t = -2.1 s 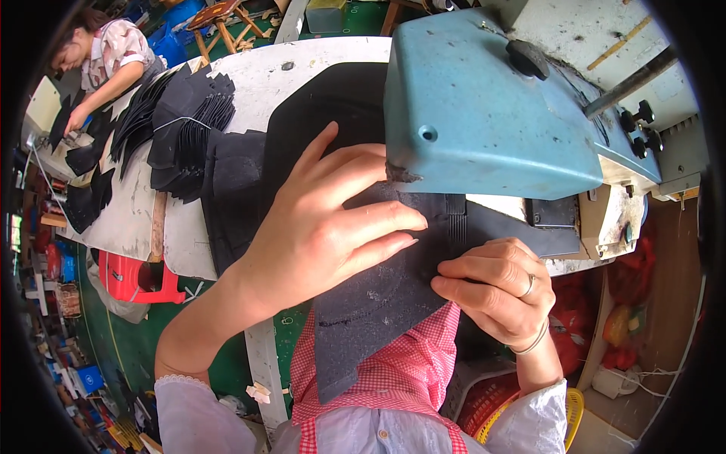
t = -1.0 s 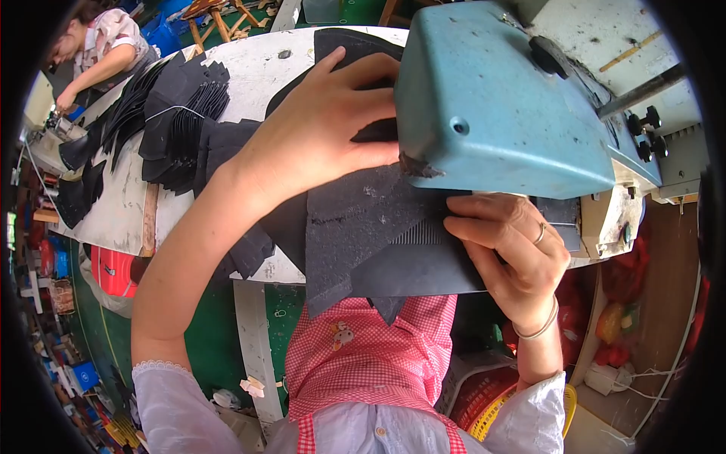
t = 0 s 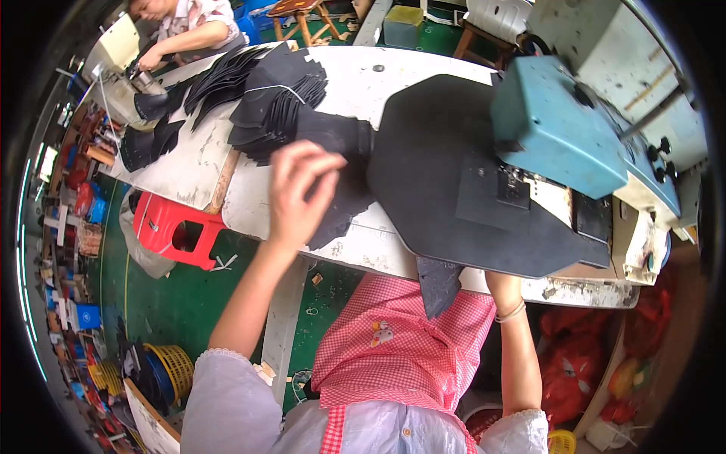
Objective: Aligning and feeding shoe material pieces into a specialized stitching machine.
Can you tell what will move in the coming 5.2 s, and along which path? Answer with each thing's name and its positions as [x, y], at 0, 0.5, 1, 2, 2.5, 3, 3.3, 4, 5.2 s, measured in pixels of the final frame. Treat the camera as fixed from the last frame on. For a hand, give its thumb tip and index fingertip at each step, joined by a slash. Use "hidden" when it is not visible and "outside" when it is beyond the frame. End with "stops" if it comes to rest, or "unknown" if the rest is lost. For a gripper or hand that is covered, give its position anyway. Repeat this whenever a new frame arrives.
black shoe upper piece: hidden [416, 271] [469, 217] [479, 194] [474, 170] [472, 149] [464, 145] [346, 155] [346, 155]
left hand: [338, 179]/[341, 160] [408, 343]/[412, 335] [471, 260]/[486, 214] [476, 225]/[481, 198] [458, 226]/[476, 175] [456, 186]/[475, 145] [455, 154]/[479, 114] [333, 179]/[340, 157] [463, 271]/[477, 212]
right hand: [485, 252]/[481, 245] [480, 330]/[463, 301] [506, 290]/[497, 244] [512, 274]/[509, 243] [515, 249]/[513, 219] [517, 239]/[515, 211] [479, 331]/[476, 311] [475, 253]/[469, 247] [508, 272]/[504, 233]

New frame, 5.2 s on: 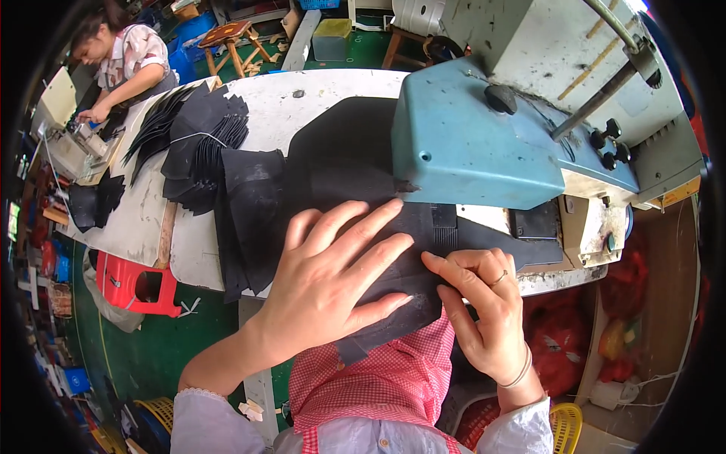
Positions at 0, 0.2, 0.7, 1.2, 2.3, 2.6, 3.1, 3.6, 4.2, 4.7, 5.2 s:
black shoe upper piece: [254, 210] [254, 210] [254, 210] [254, 210] [254, 210] [254, 210] [254, 210] [249, 226] [220, 241] stops
black shoe upper piece: [374, 255] [377, 256] [382, 256] [375, 243] [367, 203] [356, 181] [169, 182] [205, 195] [309, 338] [333, 354] [349, 377]
left hand: [398, 299]/[401, 241] [397, 300]/[401, 237] [397, 281]/[406, 222] [394, 256]/[404, 224] [387, 188]/[405, 152] [385, 154]/[389, 120] [166, 188]/[163, 174] [177, 192]/[161, 169] [304, 319]/[302, 290] [349, 337]/[347, 323] [370, 361]/[370, 348]
right hand: [446, 292]/[431, 257] [441, 292]/[429, 259] [452, 309]/[428, 282] [446, 306]/[437, 280] [449, 244]/[443, 232] [444, 265]/[439, 262] [294, 239]/[305, 213] [305, 257]/[314, 233] [351, 362]/[338, 342] [376, 328]/[378, 320] [380, 356]/[395, 348]

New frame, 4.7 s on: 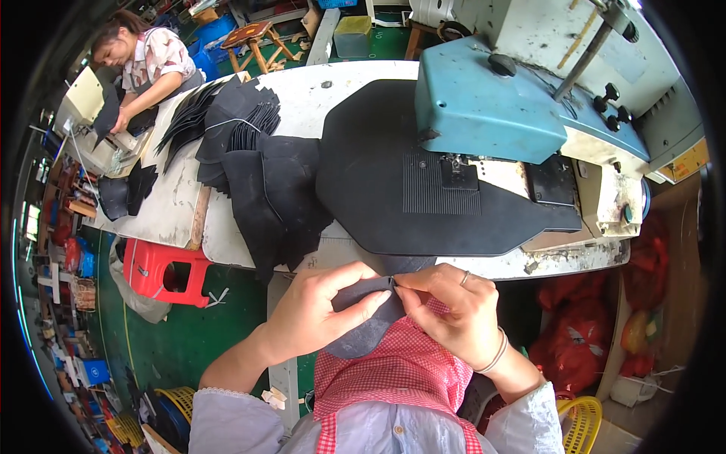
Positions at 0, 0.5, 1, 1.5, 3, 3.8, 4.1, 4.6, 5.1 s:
black shoe upper piece: [363, 318] [378, 339] [360, 341] [375, 345] [407, 317] [417, 333] [418, 321] [414, 326] [391, 257]
left hand: [379, 300]/[378, 286] [399, 324]/[399, 312] [393, 328]/[392, 321] [404, 333]/[401, 328] [435, 287]/[437, 278] [432, 298]/[430, 293] [438, 286]/[427, 285] [444, 287]/[440, 286] [425, 199]/[427, 205]
right hand: [406, 293]/[407, 283] [409, 316]/[424, 310] [541, 294]/[534, 323] [481, 332]/[488, 340] [456, 283]/[468, 274] [507, 269]/[515, 271] [487, 292]/[496, 282] [463, 302]/[471, 286] [470, 295]/[453, 278]

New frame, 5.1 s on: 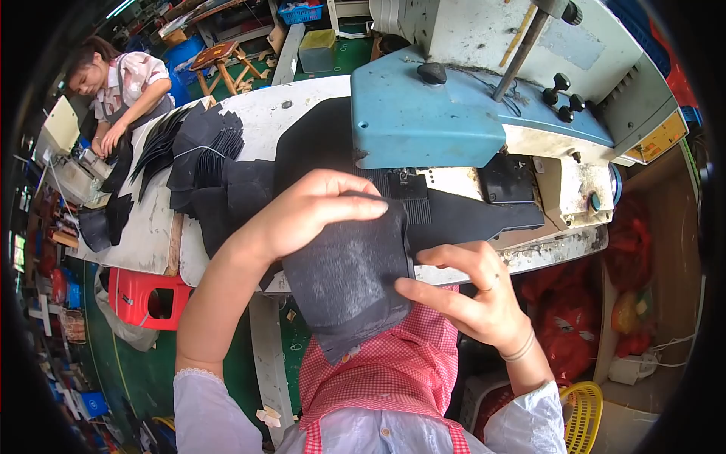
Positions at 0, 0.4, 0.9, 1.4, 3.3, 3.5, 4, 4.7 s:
black shoe upper piece: [349, 270] [365, 256] [374, 247] [375, 248] [365, 216] [363, 210] [329, 223] [246, 266]
left hand: [377, 213]/[382, 218] [374, 250]/[387, 215] [382, 240]/[386, 202] [383, 236]/[390, 199] [374, 162]/[376, 132] [367, 157]/[369, 128] [282, 247]/[334, 218] [244, 268]/[232, 247]
right hand: [434, 300]/[411, 286] [420, 258]/[412, 241] [424, 246]/[416, 228] [427, 245]/[418, 226] [427, 238]/[406, 214] [424, 237]/[404, 212] [385, 256]/[371, 235] [319, 270]/[320, 232]

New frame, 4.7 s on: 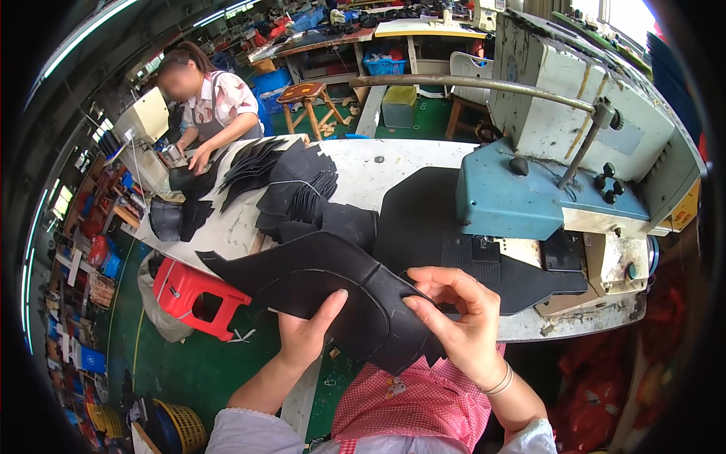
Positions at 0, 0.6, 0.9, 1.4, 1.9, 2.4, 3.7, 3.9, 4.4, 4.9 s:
black shoe upper piece: [321, 244] [321, 244] [321, 244] [299, 280] [303, 285] [331, 218] [346, 240] stops
black shoe upper piece: [335, 293] [276, 249] [345, 248] [352, 245] [352, 245] [352, 245] hidden hidden hidden hidden
black shoe upper piece: hidden hidden hidden [448, 332] [457, 340] [397, 333] [448, 281] [446, 283] [443, 284] [441, 267]
left hand: [339, 293]/[333, 274] [275, 248]/[274, 238] [324, 264]/[343, 231] [311, 274]/[272, 250] [313, 292]/[279, 264] [327, 232]/[314, 204] [455, 309]/[465, 252] [453, 307]/[465, 251] [454, 287]/[461, 268] [457, 289]/[467, 248]
right hand: [407, 305]/[415, 275] [403, 352]/[392, 352] [462, 312]/[470, 303] [472, 304]/[470, 301] [486, 303]/[482, 301] [438, 365]/[406, 353] [477, 299]/[477, 272] [483, 319]/[480, 287] [491, 331]/[482, 308] [497, 315]/[484, 288]

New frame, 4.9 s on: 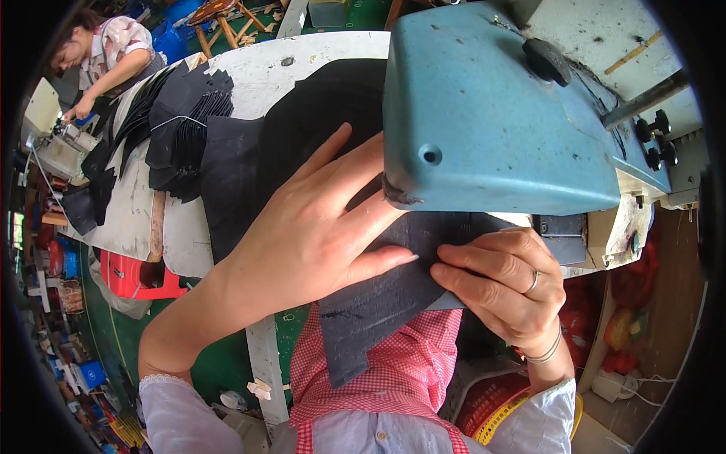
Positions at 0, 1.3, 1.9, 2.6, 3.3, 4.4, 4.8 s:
black shoe upper piece: [369, 233] [301, 166] [221, 184] stops
black shoe upper piece: hidden hidden hidden [370, 320] [378, 256] [375, 255] [367, 220]
left hand: [399, 260]/[412, 196] [323, 144]/[320, 114] [269, 223]/[272, 214] [371, 352]/[370, 337] [404, 299]/[434, 232] [397, 240]/[407, 220] [387, 207]/[399, 178]
right hand: [462, 299]/[443, 264] [431, 264]/[433, 256] [442, 240]/[442, 230] [400, 337]/[377, 324] [443, 313]/[435, 269] [459, 311]/[445, 288] [461, 282]/[446, 251]

